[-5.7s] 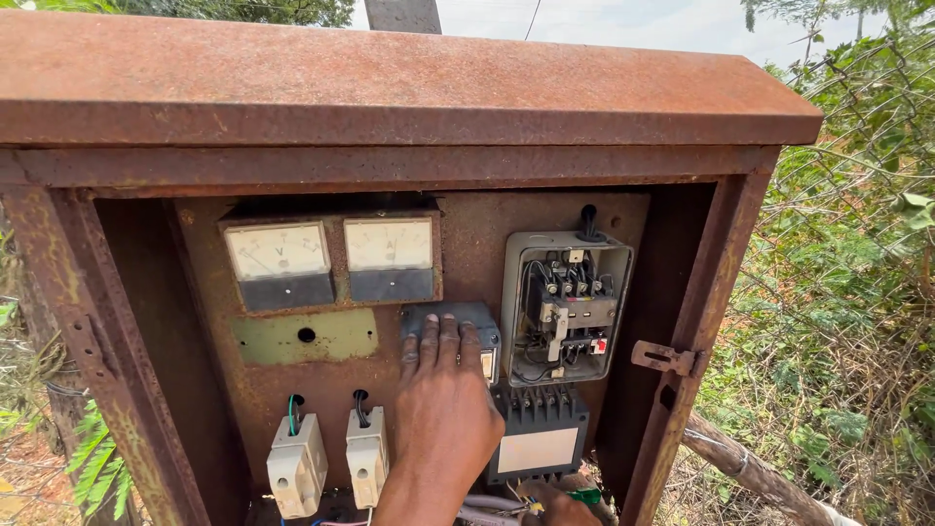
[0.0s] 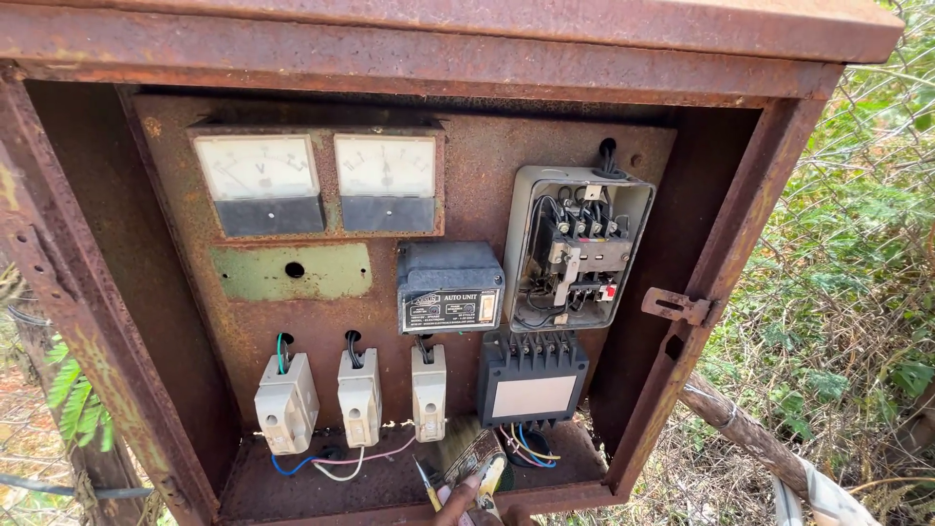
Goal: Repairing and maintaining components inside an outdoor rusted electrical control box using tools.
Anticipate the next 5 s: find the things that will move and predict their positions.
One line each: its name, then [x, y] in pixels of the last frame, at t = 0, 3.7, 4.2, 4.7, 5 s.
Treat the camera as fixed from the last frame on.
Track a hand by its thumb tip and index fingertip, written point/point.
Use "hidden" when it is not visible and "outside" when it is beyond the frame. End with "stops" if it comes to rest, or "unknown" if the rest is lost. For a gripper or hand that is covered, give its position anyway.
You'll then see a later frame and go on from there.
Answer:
dark green abrasive disc: hidden [487, 495] [524, 508] [499, 523] outside

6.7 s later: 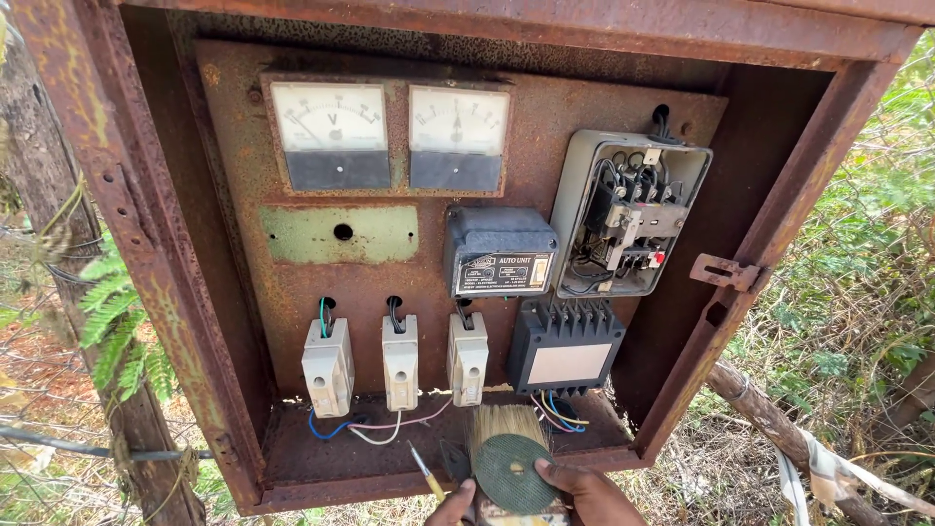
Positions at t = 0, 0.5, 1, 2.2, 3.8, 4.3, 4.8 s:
screwdriver with green handle and yellow shaft: [435, 487] [421, 486] [405, 486] [433, 463] [454, 484] outside outside
paintbrush with worn cream handle: [514, 511] [504, 463] [502, 467] [516, 448] [547, 463] stops
dark green abrasive disc: [514, 472] [505, 425] [505, 430] [504, 411] stops
pliers with lilac handles: [462, 475] [459, 478] [456, 482] [470, 459] stops
right hand: [545, 457]/[538, 483] [524, 417]/[524, 439] [524, 436]/[548, 432] [517, 471]/[531, 470] unknown

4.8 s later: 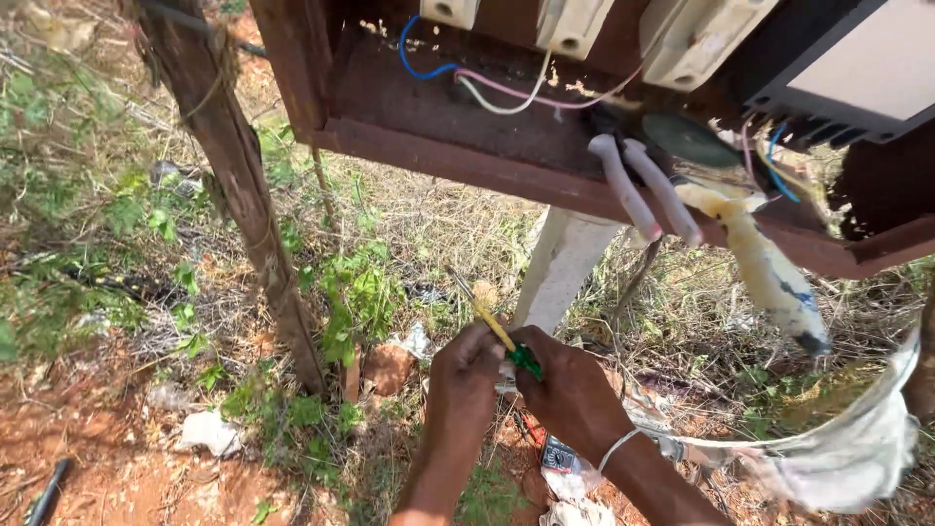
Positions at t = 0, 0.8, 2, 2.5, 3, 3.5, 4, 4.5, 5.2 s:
screwdriver with green handle and yellow shaft: [505, 339] [486, 355] [505, 341] [496, 225] [564, 289] outside outside hidden outside
grey starter cover with red and green buttons: hidden [445, 352] [443, 359] [379, 317] [419, 386] [640, 121] [700, 87] [914, 40] hidden
left hand: [498, 348]/[515, 337] [473, 390]/[479, 377] unknown
right hand: [518, 372]/[513, 347] [495, 375]/[497, 361] [493, 342]/[521, 334] [443, 247]/[483, 253] [519, 321]/[566, 339] outside/[814, 57] outside unknown

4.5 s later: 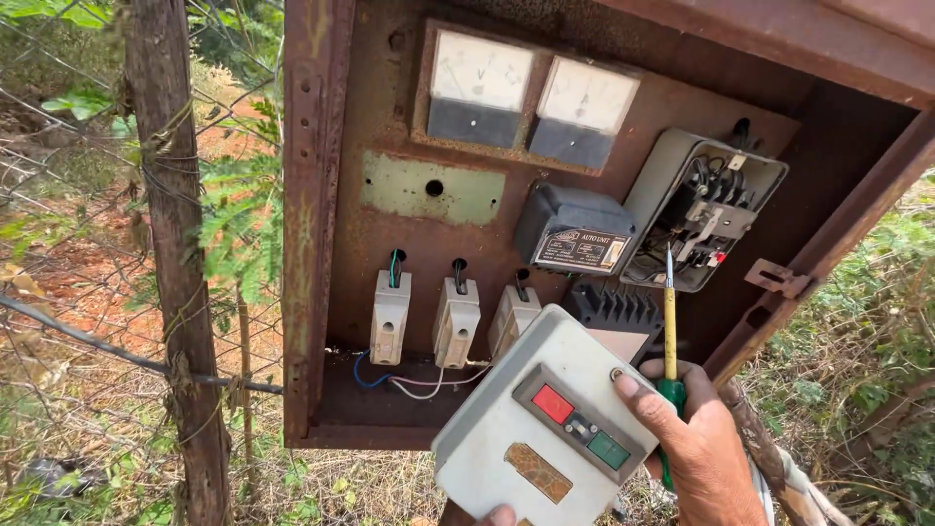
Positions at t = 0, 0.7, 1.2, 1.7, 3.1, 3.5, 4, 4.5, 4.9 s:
screwdriver with green handle and yellow shaft: [671, 358] [696, 333] [705, 324] [809, 260] [850, 198] [863, 199] [829, 250] outside outside
grey starter cover with red and green buttons: [552, 428] [644, 301] [692, 284] [784, 221] [772, 207] [777, 213] [790, 212] [781, 211] [805, 211]
left hand: [501, 483]/[484, 414] [619, 317]/[592, 244] [809, 265]/[726, 191] [860, 202]/[793, 114] [806, 183]/[746, 112] [807, 193]/[752, 119] [773, 212]/[831, 140] [776, 217]/[858, 150] [829, 181]/[856, 154]

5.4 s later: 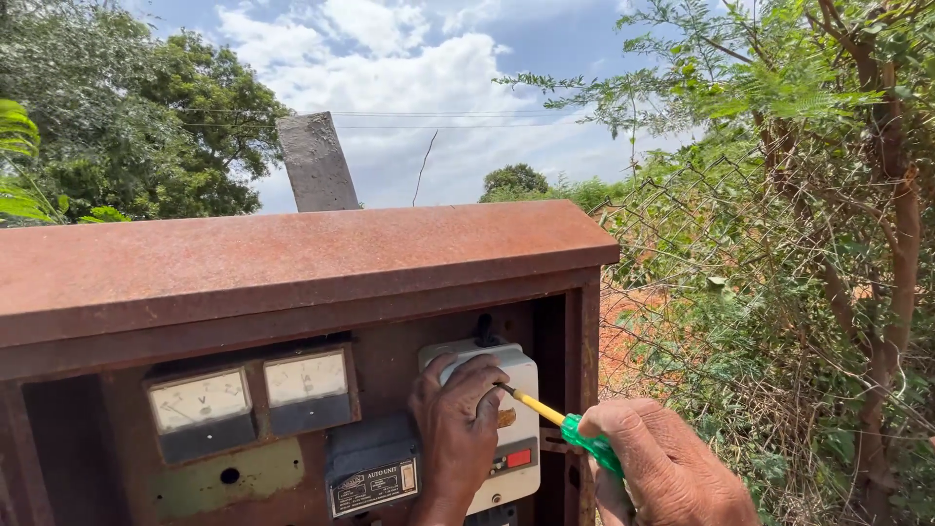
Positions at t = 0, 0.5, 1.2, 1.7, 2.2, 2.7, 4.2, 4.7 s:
left hand: [501, 394]/[506, 377] [497, 398]/[503, 383] [494, 398]/[499, 383] [494, 395]/[495, 378] [496, 396]/[496, 377] [495, 397]/[494, 381] [490, 395]/[484, 362] [492, 399]/[483, 363]
right hand: [601, 468]/[593, 426] [606, 481]/[585, 455] [566, 457]/[587, 425] [575, 445]/[586, 414] [561, 463]/[577, 435] [575, 456]/[595, 426] [570, 450]/[595, 435] [558, 434]/[588, 412]

